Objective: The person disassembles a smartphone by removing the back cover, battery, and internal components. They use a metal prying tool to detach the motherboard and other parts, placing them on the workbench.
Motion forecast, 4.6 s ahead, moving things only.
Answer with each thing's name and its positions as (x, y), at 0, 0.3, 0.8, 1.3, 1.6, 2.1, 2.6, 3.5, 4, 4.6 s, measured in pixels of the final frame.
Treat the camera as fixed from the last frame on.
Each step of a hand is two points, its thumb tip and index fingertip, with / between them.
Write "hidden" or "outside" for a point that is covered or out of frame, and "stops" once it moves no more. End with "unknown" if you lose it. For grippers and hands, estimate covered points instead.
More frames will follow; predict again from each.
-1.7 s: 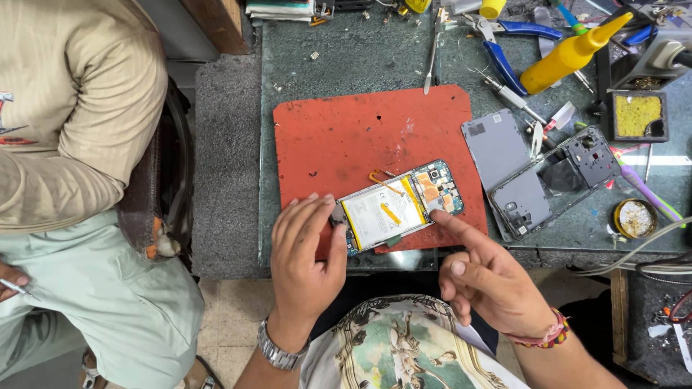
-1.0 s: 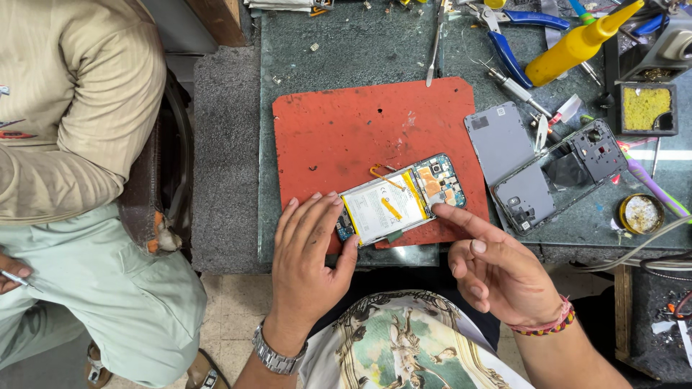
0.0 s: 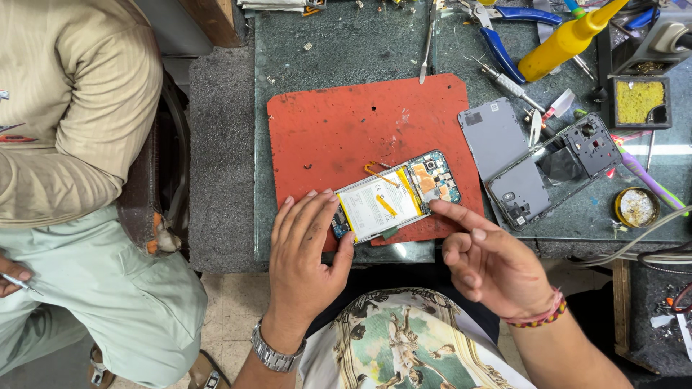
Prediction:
opened smartphone chassis: (391, 199) (393, 198) (394, 199) (393, 198) (394, 197) (391, 198) (393, 198) (376, 204) stops
white battery with yellow edges: (379, 203) (379, 203) (380, 204) (379, 203) (380, 201) (380, 199) (446, 193) (481, 151) (439, 113) (440, 114)
left hand: (349, 236)/(333, 197) (349, 235)/(334, 196) (365, 246)/(340, 190) (366, 246)/(333, 184) (368, 247)/(333, 183) (367, 245)/(332, 181) (369, 243)/(332, 182) (339, 249)/(323, 189) (341, 248)/(328, 194) (344, 247)/(330, 192)
right hand: (478, 234)/(438, 209) (423, 256)/(428, 230) (394, 240)/(388, 227) (389, 234)/(388, 225) (391, 233)/(389, 226) (402, 207)/(406, 203) (503, 187)/(502, 187) (524, 130)/(523, 134) (437, 138)/(440, 131) (400, 166)/(405, 164)

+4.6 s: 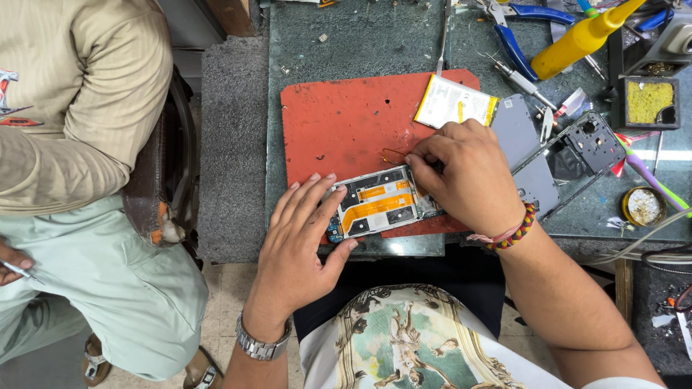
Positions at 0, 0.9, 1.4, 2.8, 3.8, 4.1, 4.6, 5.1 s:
small orange flex cable: (396, 153) (378, 173) (379, 172) (386, 178) stops
left hand: (354, 242)/(341, 187) (405, 250)/(391, 179) (402, 234)/(377, 179) (368, 178)/(358, 147) (372, 183)/(354, 148) (373, 185)/(354, 149) stops
right hand: (412, 162)/(416, 160) (440, 228)/(443, 215) (434, 229)/(435, 219) (429, 227)/(432, 218) (429, 228)/(431, 219) (427, 225)/(428, 216) (400, 223)/(409, 181) (394, 226)/(407, 178)

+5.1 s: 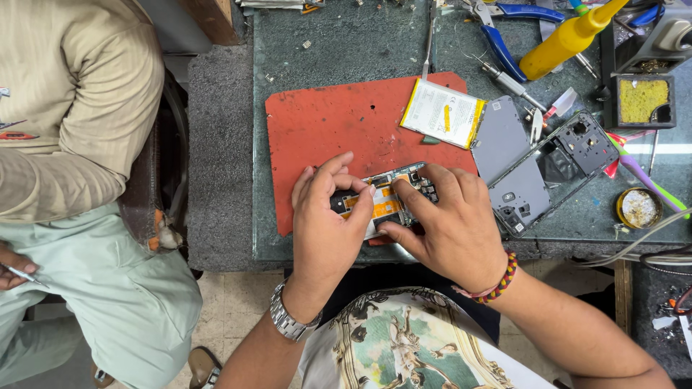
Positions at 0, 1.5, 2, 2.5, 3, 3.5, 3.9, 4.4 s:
small orange flex cable: (378, 182) (357, 122) stops
left hand: (368, 191)/(350, 156) (342, 219)/(329, 186) (369, 243)/(342, 190) stops
right hand: (387, 230)/(399, 182) (428, 220)/(431, 203) (417, 269)/(408, 214) (434, 257)/(410, 214) (428, 256)/(402, 221) (407, 260)/(406, 199) (393, 268)/(406, 197) (389, 269)/(405, 199)

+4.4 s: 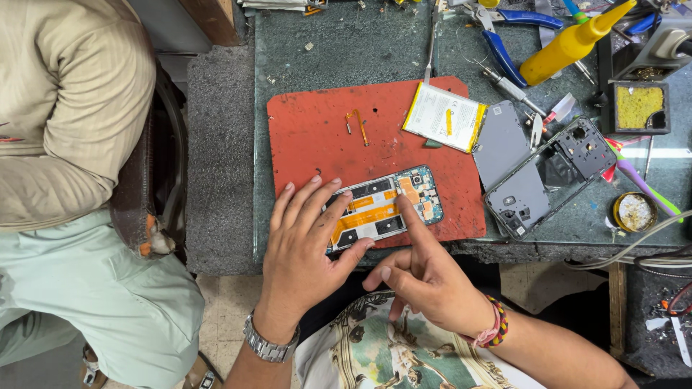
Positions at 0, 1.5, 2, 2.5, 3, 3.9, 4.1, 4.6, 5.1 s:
left hand: (368, 244)/(346, 195) (404, 224)/(404, 186) (393, 211)/(393, 187) (396, 213)/(393, 188) unknown
right hand: (388, 271)/(404, 201) (434, 254)/(432, 210) (420, 222)/(431, 192) (443, 232)/(448, 221) (439, 224)/(447, 212) (445, 227)/(441, 208) (444, 230)/(442, 218) (443, 228)/(442, 216) (448, 235)/(434, 218)

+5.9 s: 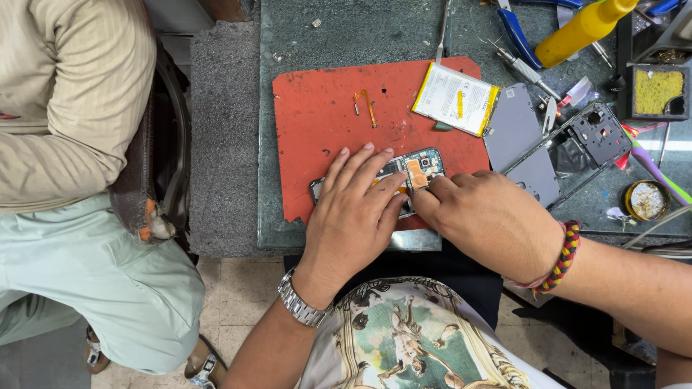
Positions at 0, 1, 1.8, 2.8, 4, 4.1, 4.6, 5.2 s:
phone motherboard: (425, 174) (425, 174) (425, 174) (424, 175) (425, 170) (423, 172) (461, 168) (482, 195)
left hand: (403, 199)/(401, 174) (403, 198)/(401, 173) (403, 198)/(401, 173) (404, 198)/(402, 172) (383, 200)/(405, 179) (385, 201)/(403, 181) (401, 204)/(404, 180) (408, 218)/(392, 161)
right hand: (441, 219)/(434, 202) (446, 225)/(443, 191) (426, 222)/(424, 204) (434, 222)/(421, 198) (427, 226)/(432, 210) (428, 219)/(437, 206) (476, 179)/(493, 175) (508, 199)/(511, 189)

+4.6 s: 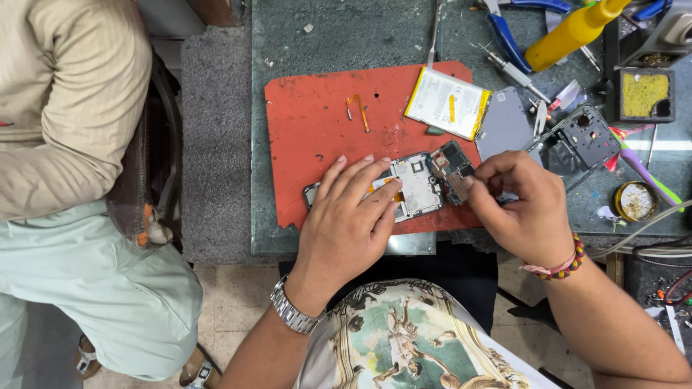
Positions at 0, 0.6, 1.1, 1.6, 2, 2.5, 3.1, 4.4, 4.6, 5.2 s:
opened smartphone chassis: (374, 191) (367, 189) (343, 193) (346, 199) (351, 203) (349, 203) (351, 202) stops
phone motherboard: (453, 172) (474, 198) (458, 215) (459, 174) stops
metal prying tool: (435, 32) (435, 32) (435, 32) (435, 32) (435, 32) (435, 32) (429, 19) (410, 207) stops
left hand: (394, 207)/(397, 183) (401, 222)/(385, 164) (375, 226)/(364, 173) (381, 234)/(370, 191) (374, 240)/(357, 197) (361, 234)/(341, 189) (365, 235)/(342, 187) (367, 239)/(344, 197) stops
right hand: (468, 182)/(485, 178) (500, 202)/(503, 191) (480, 227)/(475, 218) (468, 223)/(465, 198) (502, 192)/(504, 177) (478, 123)/(481, 108) (427, 42)/(445, 8) (396, 207)/(407, 211) stops

